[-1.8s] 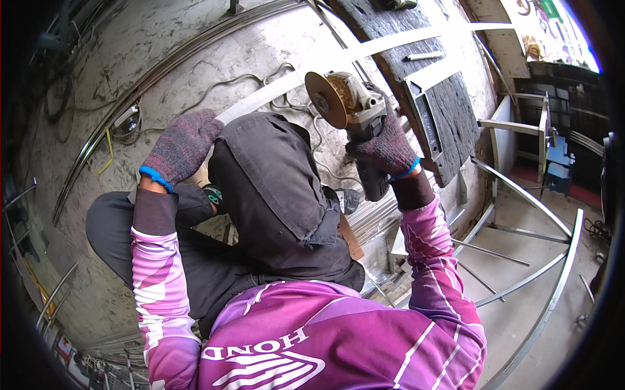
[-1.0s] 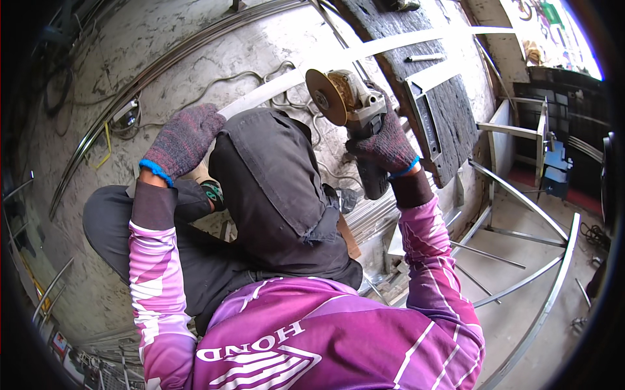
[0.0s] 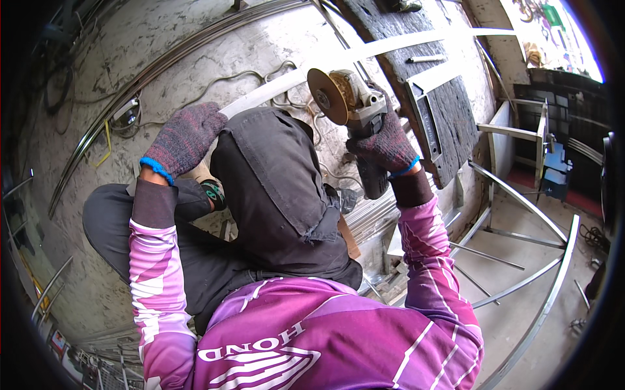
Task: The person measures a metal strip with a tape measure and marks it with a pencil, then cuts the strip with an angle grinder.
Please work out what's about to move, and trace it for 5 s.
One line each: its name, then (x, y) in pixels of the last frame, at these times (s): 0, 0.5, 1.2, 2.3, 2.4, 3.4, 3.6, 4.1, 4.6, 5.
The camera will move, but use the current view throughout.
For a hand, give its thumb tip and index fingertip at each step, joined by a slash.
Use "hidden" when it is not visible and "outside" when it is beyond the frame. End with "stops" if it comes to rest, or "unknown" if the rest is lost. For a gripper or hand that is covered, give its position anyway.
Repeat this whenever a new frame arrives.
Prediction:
left hand: (211, 130)/(222, 120) (212, 131)/(221, 119) (214, 128)/(223, 116) (217, 127)/(223, 117) (217, 127)/(223, 116) (224, 125)/(222, 114) (226, 124)/(220, 115) unknown

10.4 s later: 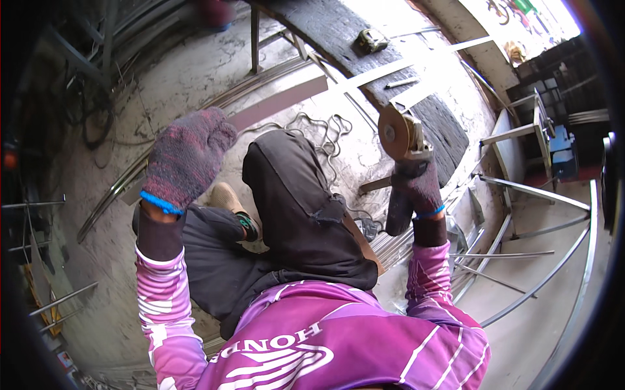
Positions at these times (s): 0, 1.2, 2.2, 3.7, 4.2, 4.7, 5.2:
angle grinder: (408, 156) (359, 175) (359, 157) (358, 152) (368, 160) (362, 171) (388, 178)
short flat metal strip: (239, 122) (249, 177) (247, 169) (248, 169) (251, 173) (243, 163) (249, 201)
left hand: (228, 132)/(221, 132) (250, 182)/(241, 174) (240, 180)/(229, 173) (243, 180)/(234, 173) (247, 182)/(237, 177) (233, 171)/(225, 169) (220, 206)/(225, 193)
right hand: (393, 175)/(399, 161) (359, 193)/(383, 154) (355, 178)/(382, 137) (355, 175)/(381, 138) (355, 188)/(373, 138) (352, 197)/(368, 150) (371, 199)/(396, 159)

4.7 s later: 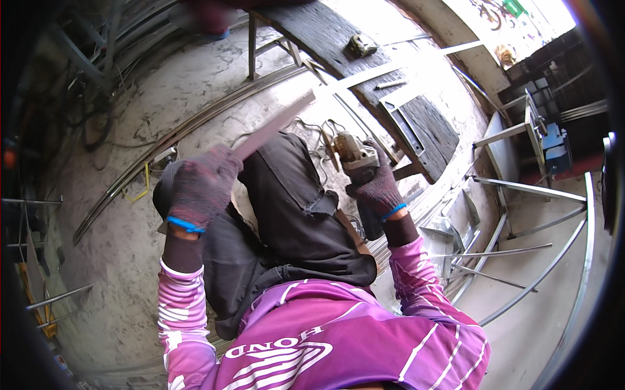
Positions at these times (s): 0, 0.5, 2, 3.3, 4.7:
angle grinder: (358, 164) (384, 170) (357, 145) (366, 148) (358, 141)
short flat metal strip: (242, 151) (247, 187) (245, 161) (245, 169) (243, 151)
left hand: (232, 157)/(226, 157) (220, 191)/(225, 180) (235, 170)/(230, 169) (245, 172)/(234, 170) (235, 159)/(231, 154)
right hand: (348, 189)/(364, 143) (368, 191)/(391, 152) (351, 165)/(374, 125) (364, 174)/(383, 127) (348, 163)/(373, 123)

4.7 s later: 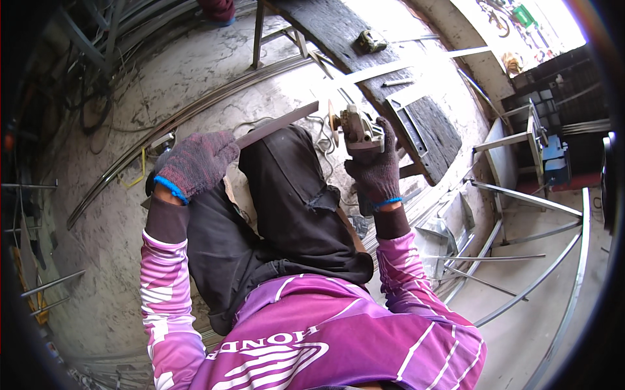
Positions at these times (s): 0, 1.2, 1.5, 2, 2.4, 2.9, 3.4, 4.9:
angle grinder: (362, 138) (418, 164) (425, 173) (461, 147) (448, 148) (445, 147) (452, 148) hidden
short flat metal strip: (244, 141) (104, 205) (90, 159) (152, 142) (140, 151) (141, 149) (198, 134) (218, 171)
yellow and black tape measure: (371, 42) (371, 42) (371, 42) (371, 42) (371, 42) (371, 42) (371, 42) (366, 29)
left hand: (236, 150)/(232, 144) (113, 219)/(120, 212) (101, 179)/(110, 169) (148, 161)/(149, 166) (142, 173)/(145, 176) (142, 171)/(145, 172) (181, 159)/(179, 155) (239, 177)/(228, 160)
right hand: (350, 160)/(379, 121) (441, 167)/(418, 145) (452, 178)/(430, 152) (470, 138)/(463, 136) (458, 134)/(452, 133) (452, 133)/(449, 132) (443, 148)/(457, 150) (359, 34)/(365, 17)

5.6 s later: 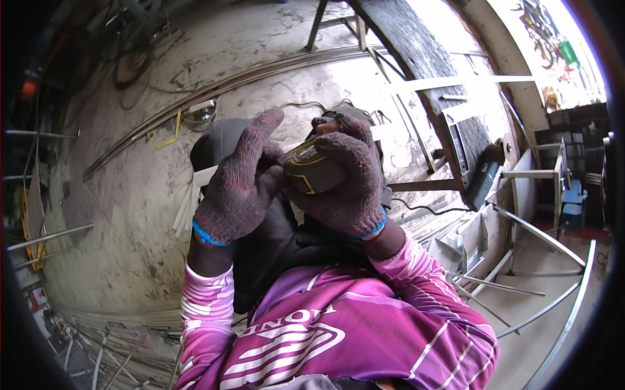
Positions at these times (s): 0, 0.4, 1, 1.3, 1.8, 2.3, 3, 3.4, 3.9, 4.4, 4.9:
short flat metal strip: (205, 176) (205, 176) (297, 158) (296, 159) (293, 158) (290, 165) (268, 169) (283, 166) (282, 156) (153, 176) hidden
yellow and black tape measure: (314, 168) (367, 136) (444, 120) (447, 125) (450, 126) (445, 125) (425, 133) (433, 131) (392, 140) (393, 149) (400, 149)
left hand: (279, 164)/(277, 116) (236, 164)/(243, 140) (198, 172)/(200, 166) (199, 171)/(196, 170) (189, 176)/(184, 176) (185, 179)/(180, 178) (167, 182)/(165, 180) (168, 175)/(165, 172) (325, 165)/(326, 122) (162, 210)/(159, 207) (154, 167)/(150, 163)
right hand: (292, 191)/(316, 139) (357, 143)/(393, 104) (437, 123)/(465, 105) (427, 132)/(457, 112) (426, 130)/(459, 114) (424, 132)/(459, 113) (418, 137)/(455, 117) (421, 134)/(459, 114) (368, 152)/(423, 113) (374, 154)/(413, 128) (374, 156)/(417, 132)

